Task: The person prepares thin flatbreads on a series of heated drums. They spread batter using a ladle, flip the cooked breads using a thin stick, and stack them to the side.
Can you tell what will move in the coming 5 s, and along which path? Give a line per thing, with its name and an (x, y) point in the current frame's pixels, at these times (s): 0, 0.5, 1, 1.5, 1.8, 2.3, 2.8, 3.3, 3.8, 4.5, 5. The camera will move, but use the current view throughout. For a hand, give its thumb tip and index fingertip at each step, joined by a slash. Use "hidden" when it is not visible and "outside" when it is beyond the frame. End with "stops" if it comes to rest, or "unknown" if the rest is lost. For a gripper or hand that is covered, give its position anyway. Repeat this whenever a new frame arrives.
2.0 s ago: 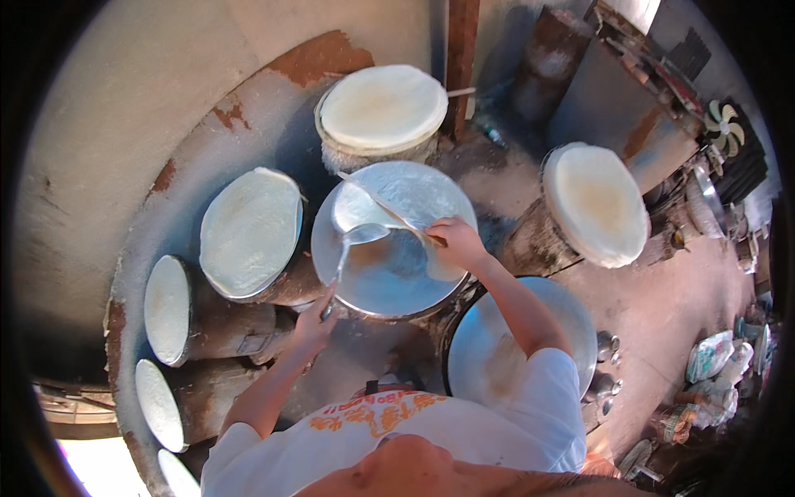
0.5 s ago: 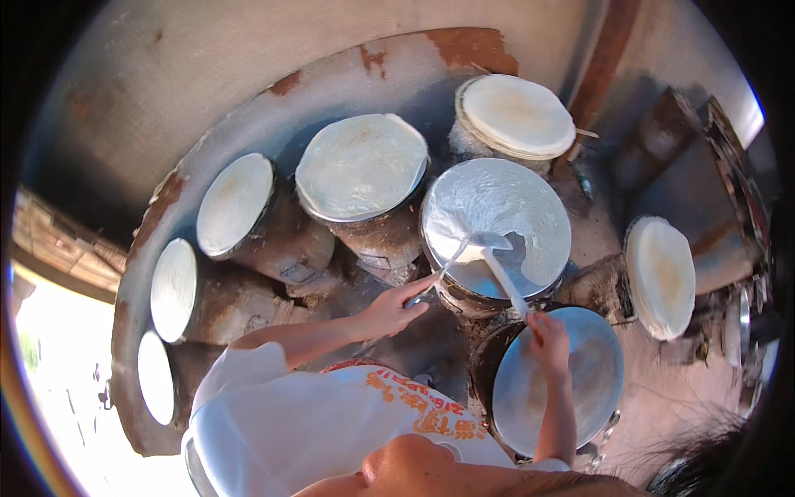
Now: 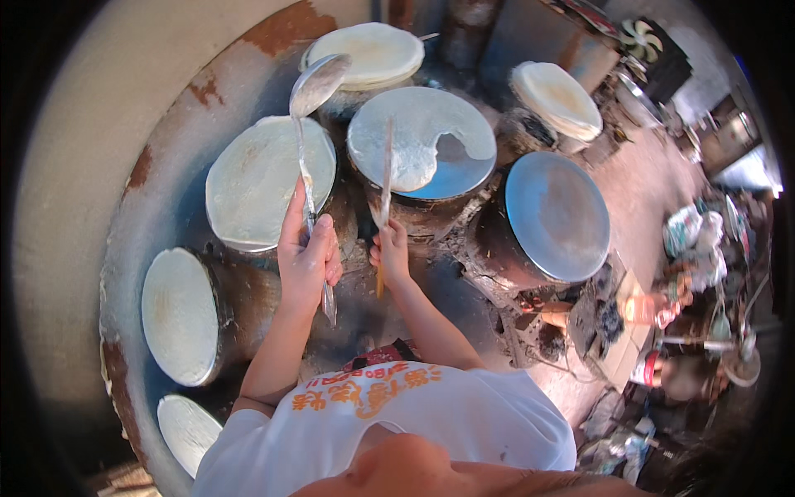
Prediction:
metal ladle: (306, 174) (311, 185) (396, 161) (480, 130) (450, 128) (438, 151) (434, 184) (605, 234) (607, 239) (566, 193) (535, 180)
long flat spreading stick: (386, 199) (393, 208) (431, 203) (482, 168) (494, 181) (499, 183) (463, 155) (572, 239) (597, 270) (595, 238) (585, 211)
left hand: (329, 217)/(305, 180) (326, 239)/(309, 198) (407, 203)/(390, 168) (488, 146)/(475, 128) (438, 140)/(438, 156) (440, 148)/(435, 152) (423, 181)/(425, 203) (588, 246)/(593, 268) (605, 239)/(605, 243) (565, 207)/(569, 189) (527, 206)/(534, 184)
right hand: (383, 228)/(387, 219) (397, 238)/(396, 229) (455, 244)/(448, 232) (504, 197)/(497, 188) (513, 220)/(508, 210) (510, 231)/(507, 220) (484, 196)/(476, 192) (576, 296)/(579, 280) (580, 302)/(589, 290) (577, 284)/(585, 266) (583, 260)/(582, 246)

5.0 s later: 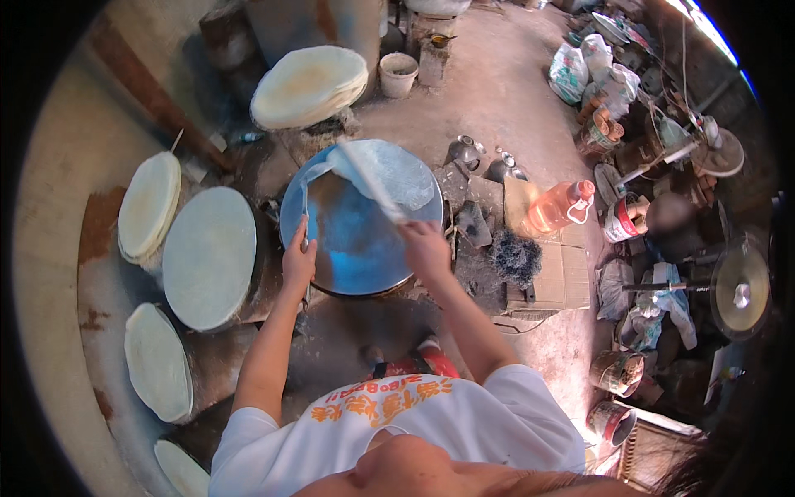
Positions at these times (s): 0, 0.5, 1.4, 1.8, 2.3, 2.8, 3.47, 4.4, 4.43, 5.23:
metal ladle: (304, 211) (303, 258) (342, 294) (364, 314) (344, 324) (348, 323) (244, 364) (305, 322) (307, 318) (365, 269)
long flat spreading stick: (379, 193) (342, 197) (345, 210) (357, 233) (374, 208) (405, 267) (353, 296) (379, 310) (382, 307) (429, 197)
left hand: (314, 243)/(307, 216) (325, 280)/(304, 258) (370, 336)/(349, 321) (388, 349)/(368, 332) (379, 360)/(357, 342) (377, 357)/(352, 336) (282, 406)/(255, 374) (337, 362)/(310, 331) (339, 360)/(312, 330) (389, 309)/(365, 278)
right hand: (414, 241)/(402, 228) (390, 226)/(373, 219) (403, 212)/(389, 211) (418, 223)/(405, 223) (441, 216)/(422, 212) (466, 270)/(446, 268) (359, 338)/(361, 327) (416, 335)/(408, 326) (425, 335)/(417, 325) (455, 225)/(451, 214)

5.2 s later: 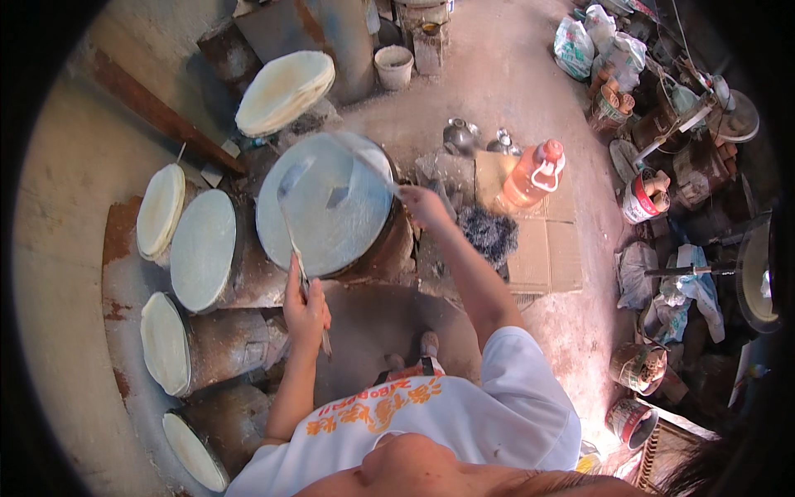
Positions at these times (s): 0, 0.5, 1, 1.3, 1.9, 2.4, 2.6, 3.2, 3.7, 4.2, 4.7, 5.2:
metal ladle: (293, 245) (283, 207) (283, 229) (321, 250) (264, 463) outside hidden hidden hidden hidden hidden hidden
long flat spreading stick: (379, 176) (403, 184) (386, 230) (352, 255) (314, 332) (275, 482) (178, 455) (161, 436) (164, 471) (146, 453) (125, 432) (136, 309)
thin round flatbread with browned center: (194, 452) (194, 452) (194, 452) (194, 452) (194, 452) (194, 452) (194, 452) (194, 452) (190, 462) (173, 471) (151, 460) (163, 345)
left hand: (316, 281)/(296, 254) (295, 227)/(296, 208) (295, 225)/(292, 228) (319, 250)/(319, 263) (291, 496)/outside outside outside outside (186, 477)/(181, 476) (174, 495)/(174, 496) (137, 479)/(137, 480) (155, 356)/(155, 357)
right hand: (407, 201)/(406, 190) (428, 233)/(423, 217) (426, 258)/(418, 244) (377, 286)/(374, 273) (366, 320)/(355, 316) (290, 457)/(280, 455) (215, 432)/(212, 424) (172, 414)/(170, 411) (163, 441)/(159, 442) (158, 432)/(152, 429) (150, 412)/(149, 405) (154, 296)/(154, 292)

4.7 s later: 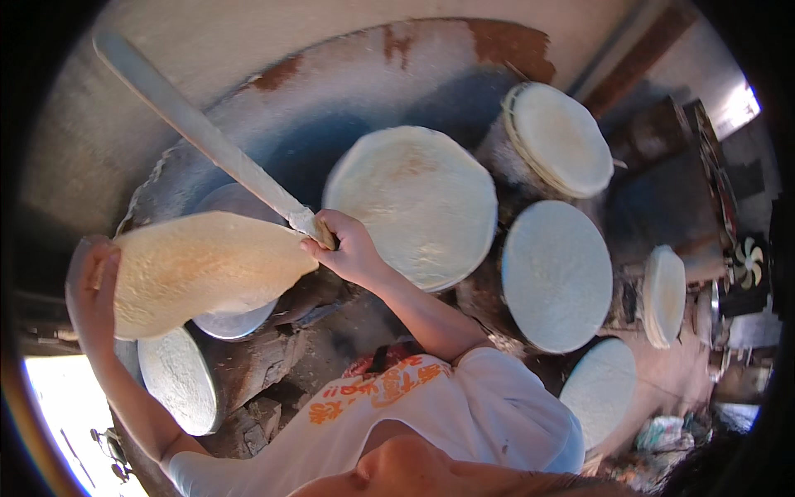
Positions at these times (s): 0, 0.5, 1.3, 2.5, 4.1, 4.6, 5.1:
long flat spreading stick: (224, 155) (453, 112) (464, 95) (656, 166) (263, 369) (277, 363) (280, 339)
thin round flatbread with browned center: (205, 267) (422, 212) (444, 200) (599, 139) (565, 152) stops
thin round pale flatbread: (411, 206) (419, 209) (431, 212) (586, 142) hidden hidden hidden
left hand: (128, 242)/(127, 238) (374, 144)/(371, 139) (383, 152)/(378, 152) (556, 155)/(557, 156) (223, 391)/(206, 386) (219, 376)/(216, 376) (212, 375)/(201, 377)
right hand: (317, 239)/(328, 225) (485, 159)/(490, 156) (494, 174)/(500, 170) (609, 187)/(613, 186) (317, 370)/(299, 361) (338, 386)/(326, 373) (334, 369)/(330, 354)

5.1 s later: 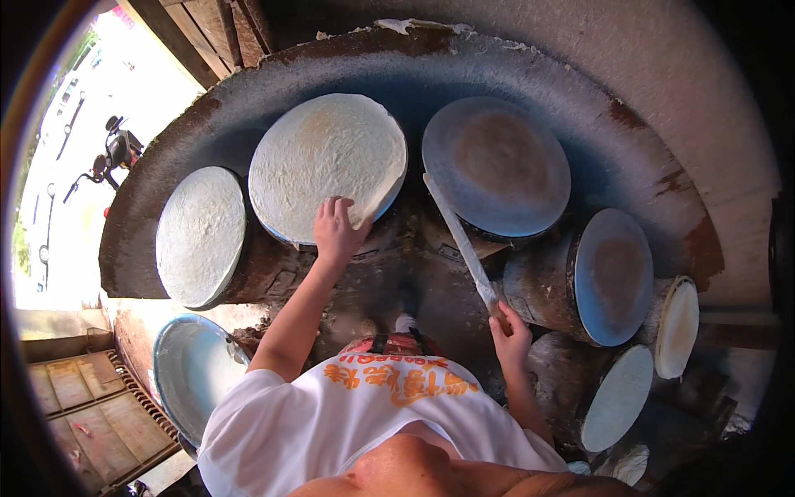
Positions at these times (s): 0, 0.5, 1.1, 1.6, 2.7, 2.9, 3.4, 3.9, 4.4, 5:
long flat spreading stick: (470, 255) (419, 88) (308, 81) (254, 100) (481, 231) (479, 191) (544, 104) (659, 261) (713, 392) (702, 351)
thin round flatbread: (328, 168) (319, 166) (319, 166) (302, 165) (322, 150) (319, 142) (359, 175) (540, 301) (708, 344) (680, 325)
left hand: (365, 214)/(354, 204) (365, 193)/(360, 194) (266, 222)/(261, 216) (250, 157)/(242, 139) (287, 103)/(285, 68) (272, 108)/(268, 72) (301, 211)/(290, 169) (566, 272)/(628, 251) (687, 316)/(690, 317) (630, 307)/(640, 302)
right hand: (493, 319)/(501, 306) (434, 179)/(452, 183) (368, 103)/(373, 99) (349, 121)/(351, 116) (425, 212)/(416, 229) (417, 194)/(411, 212) (444, 162)/(462, 170) (594, 300)/(610, 307) (692, 378)/(693, 378) (672, 362)/(671, 361)

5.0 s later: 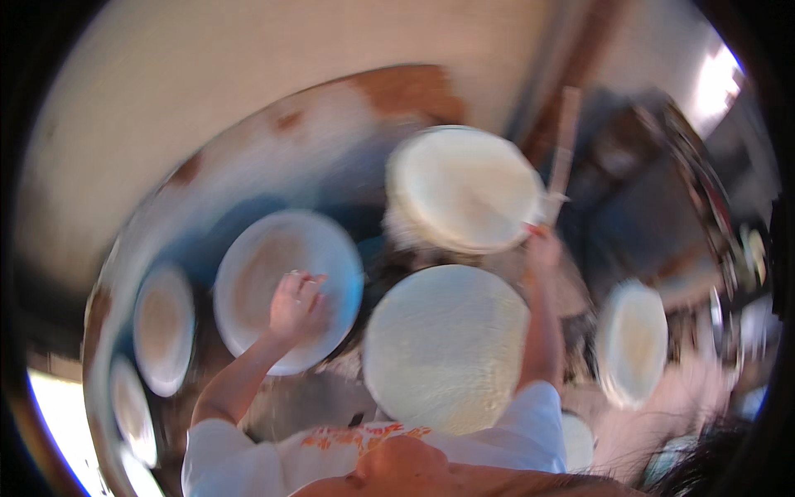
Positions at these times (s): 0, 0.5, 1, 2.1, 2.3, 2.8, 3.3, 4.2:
long flat spreading stick: (559, 174) (225, 415) outside outside outside outside outside outside
left hand: (320, 295)/(325, 278) outside/(261, 494) outside outside outside outside unknown
right hand: (532, 234)/(530, 233) (291, 455)/(287, 459) (198, 495)/(188, 494) outside outside outside outside outside

